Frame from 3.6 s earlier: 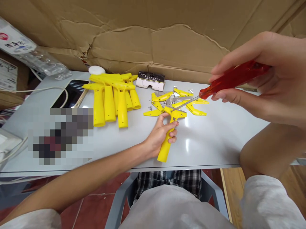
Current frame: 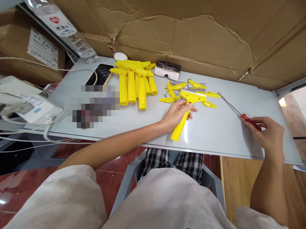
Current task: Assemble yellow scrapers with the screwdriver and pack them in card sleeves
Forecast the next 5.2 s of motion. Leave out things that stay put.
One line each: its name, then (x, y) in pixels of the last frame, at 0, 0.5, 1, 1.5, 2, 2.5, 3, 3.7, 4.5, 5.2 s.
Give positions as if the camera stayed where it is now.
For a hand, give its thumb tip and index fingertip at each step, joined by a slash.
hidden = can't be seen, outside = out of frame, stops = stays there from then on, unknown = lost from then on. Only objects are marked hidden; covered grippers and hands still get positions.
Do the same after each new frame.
yellow scraper with blade: (185, 116) (185, 116) (192, 116) (201, 118) (197, 121) (197, 121) (197, 121) (198, 120) (204, 117) (220, 104)
black and white card sleeve: (167, 69) (167, 69) (167, 69) (167, 69) (167, 69) (172, 70) (172, 70) (176, 62) (183, 106) (193, 130)
left hand: (193, 104)/(192, 107) (195, 103)/(187, 110) (203, 107)/(192, 111) (173, 90)/(174, 88) (165, 77)/(161, 68) (171, 76)/(169, 70) (170, 74)/(170, 70) (177, 65)/(175, 57) (171, 115)/(179, 101) (179, 135)/(188, 127)
right hand: (246, 124)/(250, 120) (209, 132)/(208, 127) (187, 132)/(186, 124) (195, 127)/(196, 122) (194, 129)/(193, 124) (193, 130)/(192, 124) (193, 130)/(192, 124) (194, 129)/(193, 123) (199, 126)/(199, 120) (214, 112)/(215, 105)

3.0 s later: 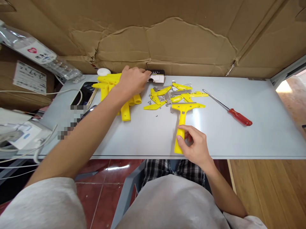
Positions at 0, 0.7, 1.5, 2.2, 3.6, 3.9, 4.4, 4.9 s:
yellow scraper with blade: (182, 125) (182, 125) (189, 120) (203, 104) (187, 113) (182, 116) (179, 117) (178, 123)
black and white card sleeve: (154, 76) (154, 67) (160, 113) (178, 135) (173, 134) (173, 132) (172, 130) (174, 134)
left hand: (151, 80)/(152, 76) (154, 71)/(152, 63) (151, 124)/(152, 110) (165, 142)/(170, 134) (163, 140)/(165, 141) (163, 138)/(165, 138) (171, 144)/(167, 140) (171, 144)/(167, 146)
right hand: (178, 136)/(177, 129) (179, 135)/(178, 128) (184, 131)/(184, 124) (197, 114)/(198, 105) (182, 124)/(179, 123) (182, 129)/(175, 126) (184, 126)/(174, 128) (179, 138)/(185, 139)

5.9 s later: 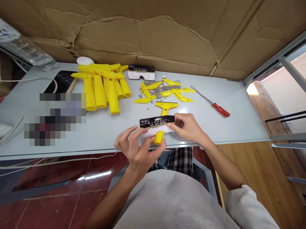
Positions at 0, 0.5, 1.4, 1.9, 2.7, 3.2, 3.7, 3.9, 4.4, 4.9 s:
yellow scraper with blade: (163, 119) (164, 119) (169, 124) (171, 124) (170, 121) stops
black and white card sleeve: (158, 125) (161, 123) (173, 108) (172, 108) (171, 105) stops
left hand: (159, 136)/(154, 142) (161, 136)/(156, 142) (168, 149)/(163, 137) (160, 146)/(171, 140) (154, 111)/(156, 107) (163, 125)/(165, 116) (172, 132)/(173, 122) (157, 122)/(158, 114) (153, 122)/(151, 112) (156, 123)/(152, 108)
right hand: (166, 125)/(178, 127) (167, 127)/(179, 126) (180, 115)/(184, 100) (179, 114)/(174, 112) (178, 112)/(174, 109) (178, 110)/(173, 106) (179, 110)/(176, 106) (186, 112)/(185, 103) (180, 123)/(187, 105) (179, 123)/(185, 106)

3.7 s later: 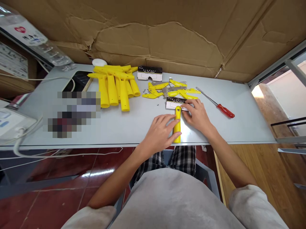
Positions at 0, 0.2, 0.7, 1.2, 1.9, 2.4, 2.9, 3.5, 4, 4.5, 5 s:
yellow scraper with blade: (177, 120) (178, 120) (178, 120) (178, 120) (178, 120) (181, 120) (196, 128) (239, 100) (238, 99) (239, 99) (240, 98)
black and white card sleeve: (177, 104) (178, 104) (178, 104) (178, 104) (178, 104) (177, 103) (186, 112) (236, 89) (234, 88) stops
left hand: (178, 130)/(179, 121) (163, 120)/(165, 113) (160, 120)/(158, 111) (162, 121)/(159, 107) (162, 121)/(159, 108) (162, 121)/(160, 108) (161, 121)/(160, 108) (161, 121)/(160, 108) (160, 121)/(158, 108) (161, 121)/(160, 110) (135, 110)/(124, 97)
right hand: (185, 110)/(181, 106) (191, 112)/(190, 104) (185, 123)/(192, 105) (184, 123)/(190, 106) (185, 121)/(189, 109) (178, 115)/(180, 110) (194, 123)/(191, 113) (238, 95)/(240, 93) (236, 92)/(238, 90) unknown

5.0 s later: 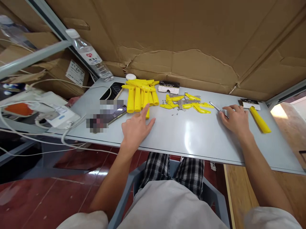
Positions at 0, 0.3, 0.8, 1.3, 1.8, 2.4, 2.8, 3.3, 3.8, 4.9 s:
yellow scraper handle: (146, 100) (149, 100) (172, 120) (180, 134) (181, 133) (183, 140) stops
metal scraper blade: hidden hidden hidden hidden hidden hidden hidden (189, 104) (182, 115) (181, 120)
yellow clamp plate: (202, 110) (202, 110) (202, 110) (202, 110) (202, 110) (202, 110) (196, 107) (194, 105) stops
left hand: (152, 118)/(145, 106) (152, 116)/(152, 108) (161, 138)/(167, 133) (181, 157)/(184, 153) (177, 130)/(179, 123) (168, 116)/(168, 110) (171, 119)/(171, 116) (173, 121)/(173, 120) (174, 121)/(171, 115) (176, 125)/(175, 123)
right hand: (221, 112)/(223, 109) (224, 114)/(224, 112) (226, 114)/(226, 112) (225, 113)/(225, 113) (198, 117)/(197, 116) (193, 107)/(190, 106) (197, 106)/(195, 103) (195, 106)/(194, 106) (189, 116)/(189, 117) (187, 127)/(185, 126)

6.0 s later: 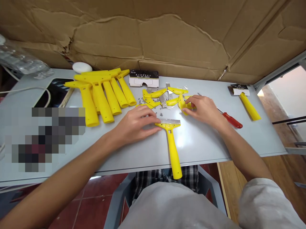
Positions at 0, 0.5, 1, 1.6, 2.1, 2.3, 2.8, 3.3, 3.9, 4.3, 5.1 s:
yellow scraper handle: (172, 147) (172, 147) (172, 147) (172, 147) (172, 147) (172, 147) (172, 147) (172, 147) (171, 141) (184, 133) (178, 131)
yellow clamp plate: (183, 104) (183, 103) (179, 121) (169, 119) (166, 118) (166, 115) (167, 122) (168, 124) (168, 120) (174, 116) (172, 113)
left hand: (160, 125)/(159, 124) (156, 118)/(155, 121) (158, 116)/(159, 111) (164, 121)/(162, 114) (160, 120)/(161, 111) (158, 116)/(160, 109) (159, 121)/(161, 116) (160, 127)/(161, 121) (160, 121)/(161, 120) (163, 116)/(165, 116) (161, 112)/(162, 111)
right hand: (184, 108)/(186, 106) (187, 108)/(183, 101) (178, 115)/(176, 118) (175, 124)/(171, 118) (178, 119)/(176, 121) (180, 116)/(178, 118) (179, 123)/(177, 124) (179, 126)/(175, 125) (178, 122)/(173, 123) (184, 116)/(181, 117) (181, 115)/(179, 114)

